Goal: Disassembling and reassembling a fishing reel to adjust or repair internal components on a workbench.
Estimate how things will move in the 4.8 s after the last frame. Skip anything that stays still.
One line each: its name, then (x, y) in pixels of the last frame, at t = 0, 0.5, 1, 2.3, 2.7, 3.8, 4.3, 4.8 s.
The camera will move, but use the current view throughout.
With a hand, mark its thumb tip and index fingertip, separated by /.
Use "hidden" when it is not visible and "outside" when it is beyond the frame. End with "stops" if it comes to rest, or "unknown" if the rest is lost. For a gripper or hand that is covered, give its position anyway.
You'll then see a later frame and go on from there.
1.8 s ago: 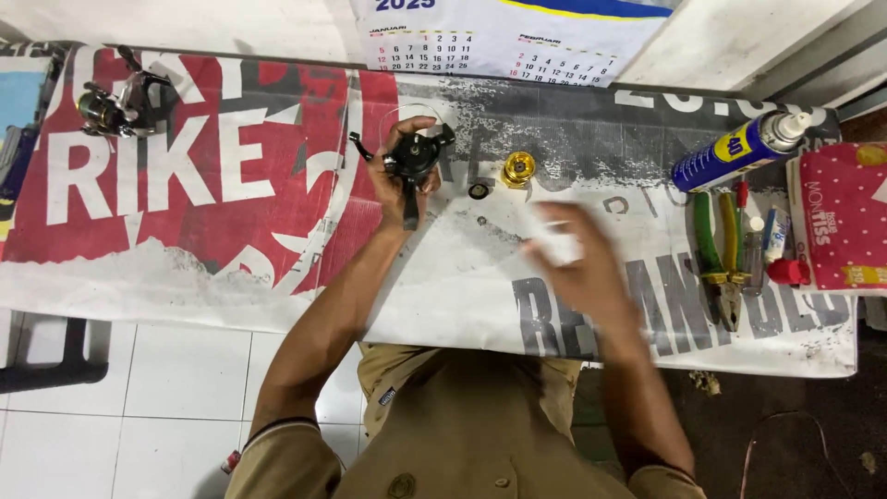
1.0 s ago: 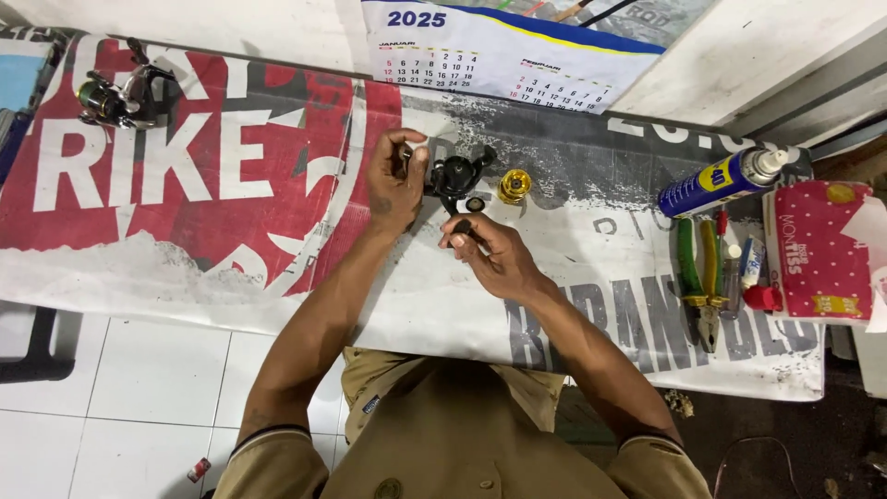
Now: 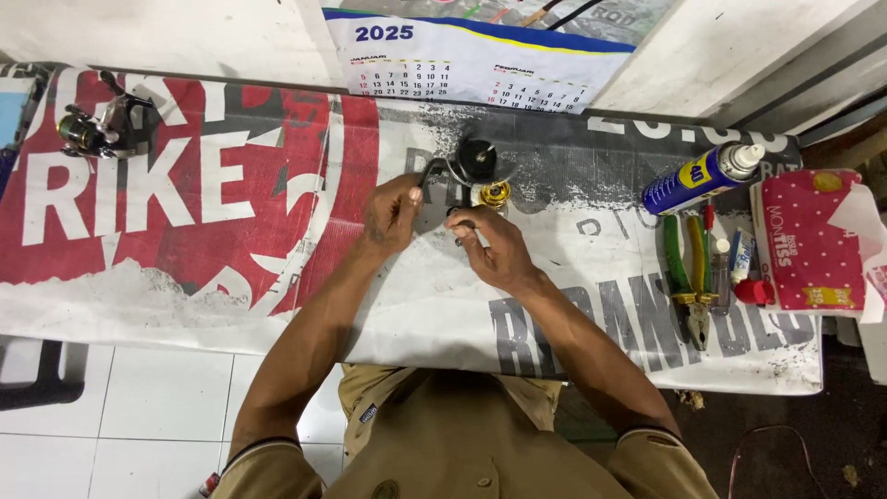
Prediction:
black fishing reel body: (473, 162) (442, 202) (474, 185) (480, 175) (481, 178) (485, 169) (441, 205) (427, 209)
left hand: (416, 183)/(413, 215) (391, 155)/(389, 171) (409, 175)/(420, 172) (437, 197)/(428, 210) (424, 194)/(422, 212) (439, 209)/(422, 216) (427, 214)/(404, 204) (408, 163)/(394, 185)
right hand: (463, 228)/(453, 222) (437, 264)/(427, 262) (458, 249)/(449, 250) (465, 238)/(452, 232) (458, 242)/(446, 237) (473, 231)/(461, 226) (453, 260)/(442, 258) (439, 272)/(427, 271)

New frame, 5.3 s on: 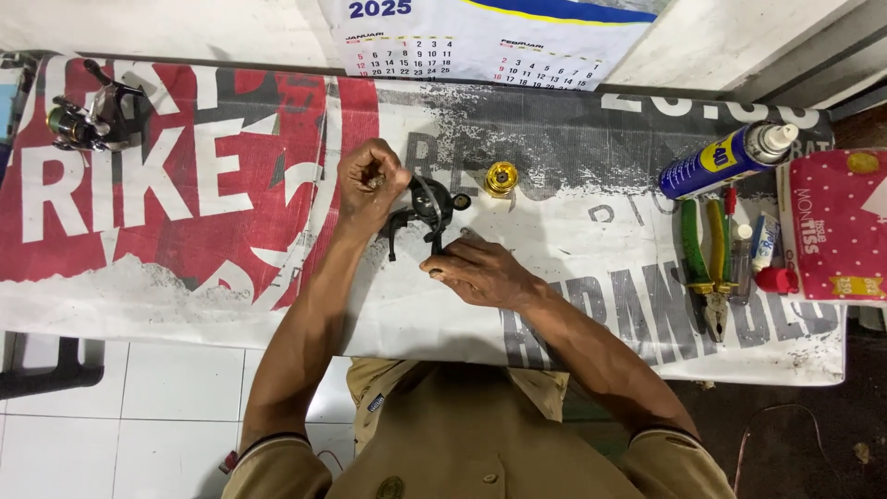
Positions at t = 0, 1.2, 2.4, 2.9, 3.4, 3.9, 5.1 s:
black fishing reel body: (428, 204) (477, 168) (471, 172) (450, 195) (377, 177) (373, 171) (396, 175)
left hand: (409, 167)/(395, 174) (431, 208)/(411, 224) (437, 202)/(462, 200) (439, 233)/(454, 149) (341, 150)/(389, 171) (346, 140)/(382, 170) (369, 144)/(406, 176)
right hand: (437, 269)/(423, 267) (473, 235)/(460, 235) (459, 241)/(448, 236) (436, 261)/(427, 253) (428, 257)/(419, 234) (500, 189)/(499, 183) (474, 216)/(471, 201)

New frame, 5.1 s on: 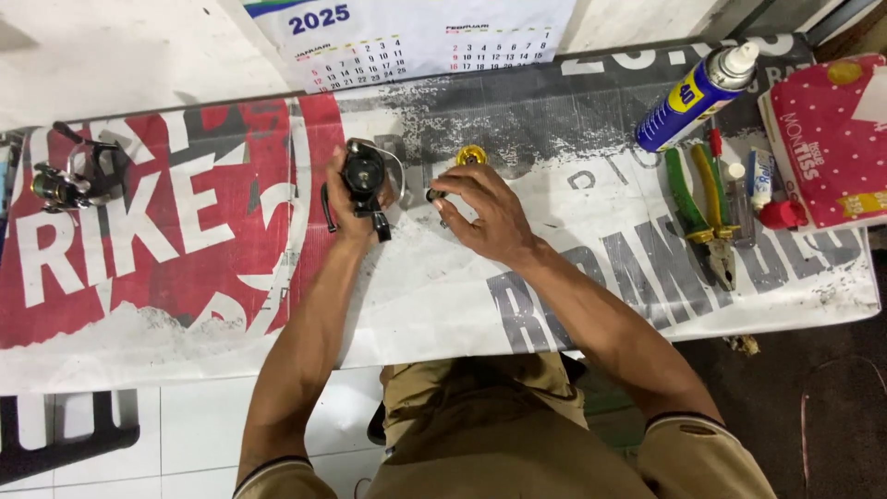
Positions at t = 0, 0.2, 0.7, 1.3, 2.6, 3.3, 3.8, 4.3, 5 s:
black fishing reel body: (363, 176) (379, 180) (414, 194) (419, 192) (361, 172) (367, 175) (368, 171) (367, 169) (378, 173)
gold reel spool: (470, 158) (470, 158) (470, 158) (470, 158) (471, 160) (448, 175) (453, 162) (464, 149) (479, 131)
left hand: (330, 149)/(374, 175) (357, 161)/(380, 163) (397, 161)/(406, 176) (418, 177)/(411, 170) (324, 142)/(374, 174) (336, 142)/(382, 176) (339, 133)/(382, 169) (340, 133)/(381, 169) (353, 138)/(382, 173)
right hand: (441, 199)/(434, 183) (440, 205)/(438, 188) (441, 199)/(426, 191) (446, 193)/(441, 186) (466, 178)/(474, 160) (445, 191)/(460, 171) (455, 182)/(463, 163) (463, 163)/(476, 154) (500, 125)/(495, 124)

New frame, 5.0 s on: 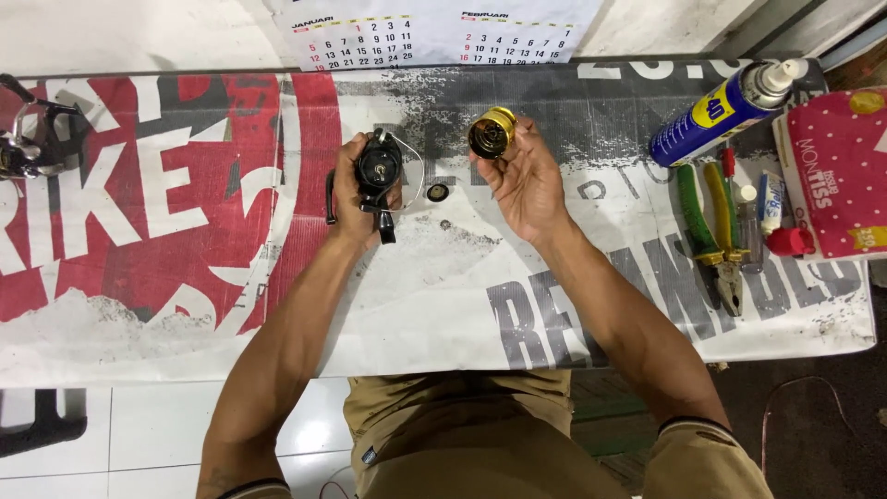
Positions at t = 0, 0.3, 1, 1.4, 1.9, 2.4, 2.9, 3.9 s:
black fishing reel body: (378, 171) (383, 171) (405, 180) (408, 181) (410, 183) (409, 184) (403, 178) (408, 188)
gold reel spool: (492, 134) (492, 138) (444, 176) (439, 181) (442, 187) (443, 184) (435, 175) (425, 175)
left hand: (353, 130)/(382, 171) (360, 130)/(385, 169) (391, 140)/(408, 161) (392, 149)/(404, 159) (396, 149)/(407, 157) (391, 149)/(399, 154) (390, 151)/(394, 156) (396, 165)/(407, 176)
right hand: (516, 130)/(510, 127) (516, 130)/(490, 133) (456, 199)/(466, 176) (451, 205)/(457, 185) (454, 210)/(469, 171) (451, 205)/(465, 164) (445, 198)/(460, 172) (453, 186)/(450, 173)

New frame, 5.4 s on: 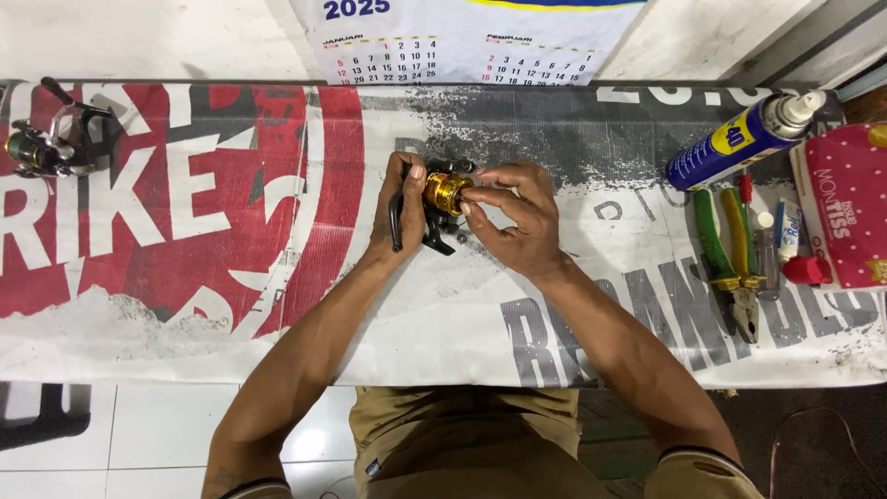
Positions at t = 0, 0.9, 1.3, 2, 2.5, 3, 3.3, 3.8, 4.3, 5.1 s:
black fishing reel body: (427, 202) (422, 196) (414, 185) (424, 189) (423, 183) (457, 164) (445, 176) (443, 183) (454, 170) (457, 169)
gold reel spool: (446, 193) (441, 185) (446, 182) (451, 181) (432, 157) (469, 136) (451, 154) (446, 164) (465, 147) (466, 148)
left hand: (421, 165)/(428, 176) (404, 165)/(409, 163) (433, 202)/(408, 160) (419, 179)/(421, 164) (392, 143)/(447, 153) (431, 192)/(428, 161) (428, 199)/(412, 181) (412, 169)/(405, 188) (422, 195)/(422, 182) (405, 159)/(418, 199)
right hand: (468, 202)/(465, 191) (456, 209)/(462, 185) (463, 197)/(473, 184) (460, 201)/(483, 169) (432, 238)/(415, 228) (462, 223)/(452, 215) (448, 234)/(438, 225) (439, 250)/(429, 243) (454, 231)/(445, 224) (457, 231)/(444, 229)

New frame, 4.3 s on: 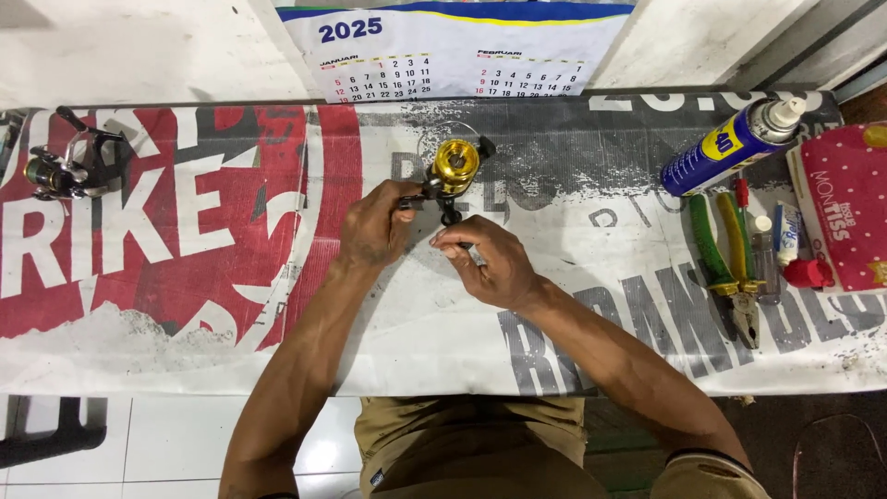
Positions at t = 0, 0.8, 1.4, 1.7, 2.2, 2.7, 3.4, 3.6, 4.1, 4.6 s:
black fishing reel body: (446, 184) (449, 183) (453, 186) (440, 203) (414, 216) (422, 215) (405, 209) (409, 210) (418, 208) (422, 206)
gold reel spool: (456, 162) (458, 162) (476, 166) (456, 175) (429, 199) (449, 205) (438, 206) (441, 205) (438, 198) (449, 201)
left hand: (416, 209)/(417, 196) (400, 175)/(414, 212) (411, 193)/(429, 178) (436, 226)/(445, 164) (398, 186)/(427, 186) (427, 207)/(442, 183) (451, 241)/(415, 173) (455, 244)/(418, 176) (412, 179)/(431, 177) (430, 191)/(440, 172)
right hand: (447, 243)/(437, 237) (449, 243)/(437, 242) (456, 252)/(454, 251) (445, 257)/(445, 251) (458, 249)/(467, 236) (448, 238)/(439, 230) (454, 225)/(464, 190) (457, 220)/(470, 186) (458, 214)/(456, 193) (453, 222)/(467, 184)

